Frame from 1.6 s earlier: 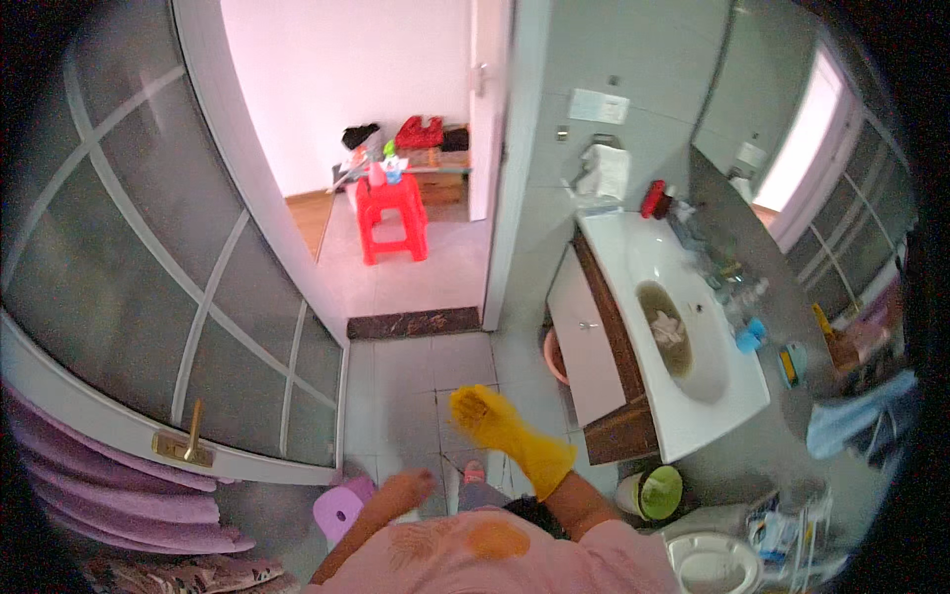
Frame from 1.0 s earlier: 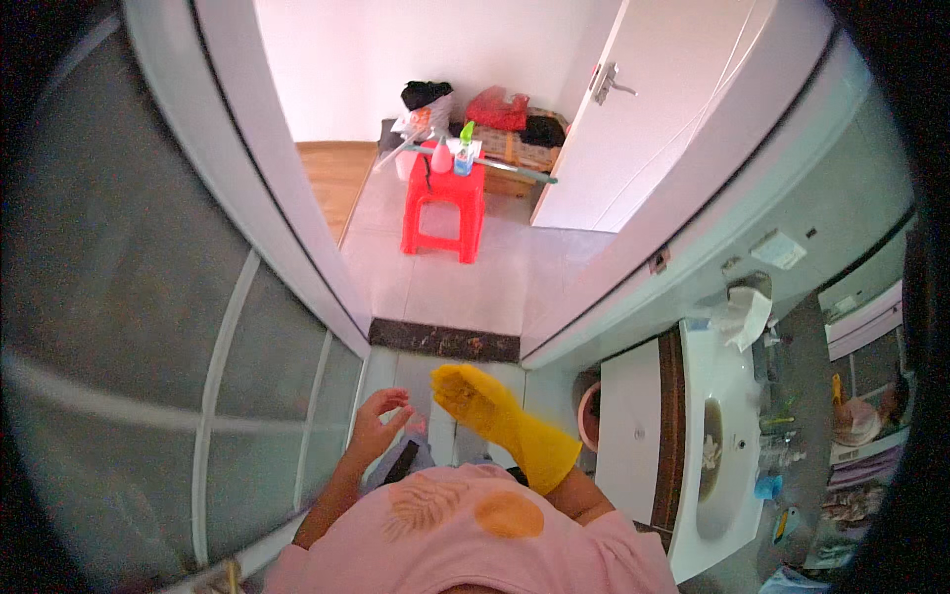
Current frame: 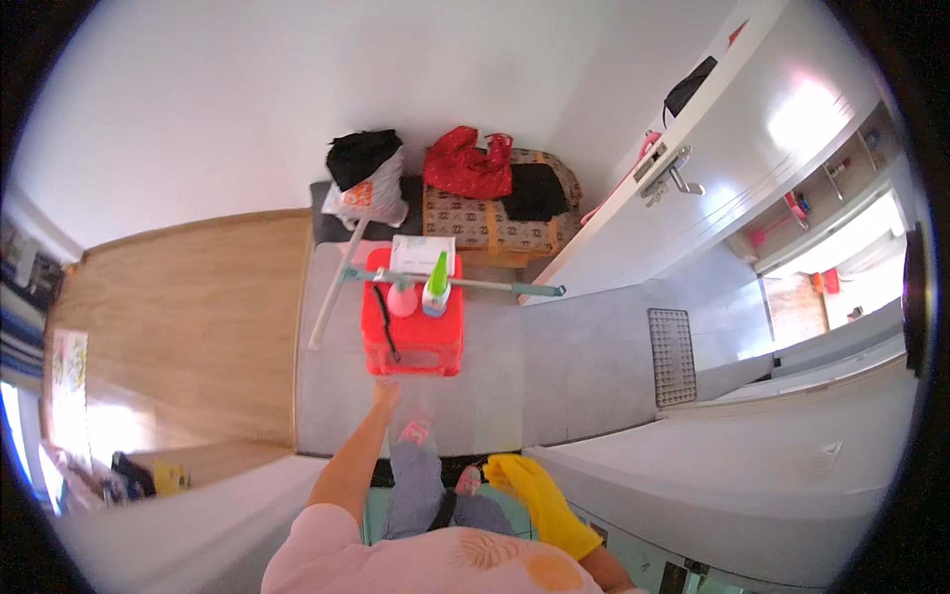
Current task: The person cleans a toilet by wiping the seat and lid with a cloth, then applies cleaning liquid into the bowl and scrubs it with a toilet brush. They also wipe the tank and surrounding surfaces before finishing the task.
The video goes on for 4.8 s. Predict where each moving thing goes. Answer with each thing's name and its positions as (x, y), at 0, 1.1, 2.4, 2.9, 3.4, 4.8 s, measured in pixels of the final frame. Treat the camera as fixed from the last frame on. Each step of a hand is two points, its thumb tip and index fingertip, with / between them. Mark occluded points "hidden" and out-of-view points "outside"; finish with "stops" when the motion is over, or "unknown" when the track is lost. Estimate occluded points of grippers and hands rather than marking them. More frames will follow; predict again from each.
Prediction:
pink spray bottle: (402, 297) (402, 297) (404, 422) (547, 586) outside outside
thin black crevice brush: (386, 322) (501, 474) (501, 494) outside outside outside
left hand: (390, 382)/(385, 379) (469, 521)/(470, 511) (401, 396)/(395, 375) (553, 562)/(564, 547) outside outside
right hand: (496, 469)/(488, 460) (485, 502)/(491, 491) (531, 559)/(531, 544) outside outside outside

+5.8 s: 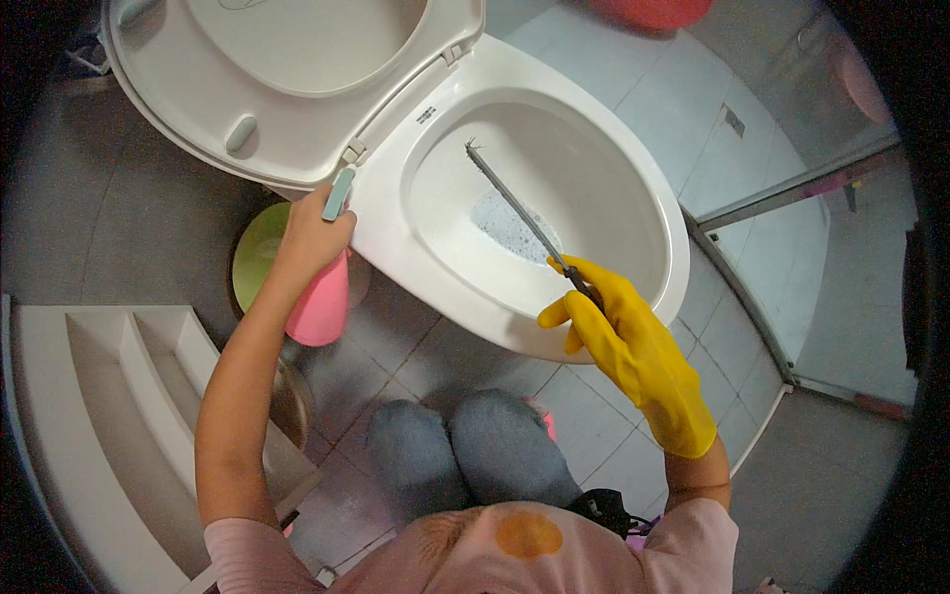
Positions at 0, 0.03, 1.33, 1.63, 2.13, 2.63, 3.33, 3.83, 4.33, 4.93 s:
pink spray bottle: (319, 294) (320, 295) (368, 404) (361, 412) (377, 422) (368, 436) stops
thin black crevice brush: (540, 235) (541, 235) (381, 180) (417, 184) (402, 158) (387, 181) (413, 154) (422, 191) (379, 214) (358, 212)
left hand: (347, 209)/(341, 196) (347, 209)/(341, 194) (350, 388)/(332, 363) (347, 397)/(324, 370) (364, 411)/(339, 382) (355, 423)/(334, 400) (360, 422)/(332, 391) stops
right hand: (577, 305)/(565, 269) (578, 303)/(566, 265) (419, 209)/(415, 193) (459, 200)/(440, 185) (453, 158)/(433, 151) (415, 216)/(411, 196) (463, 177)/(451, 160) (454, 209)/(445, 202) (398, 229)/(378, 234) (381, 239)/(366, 237)

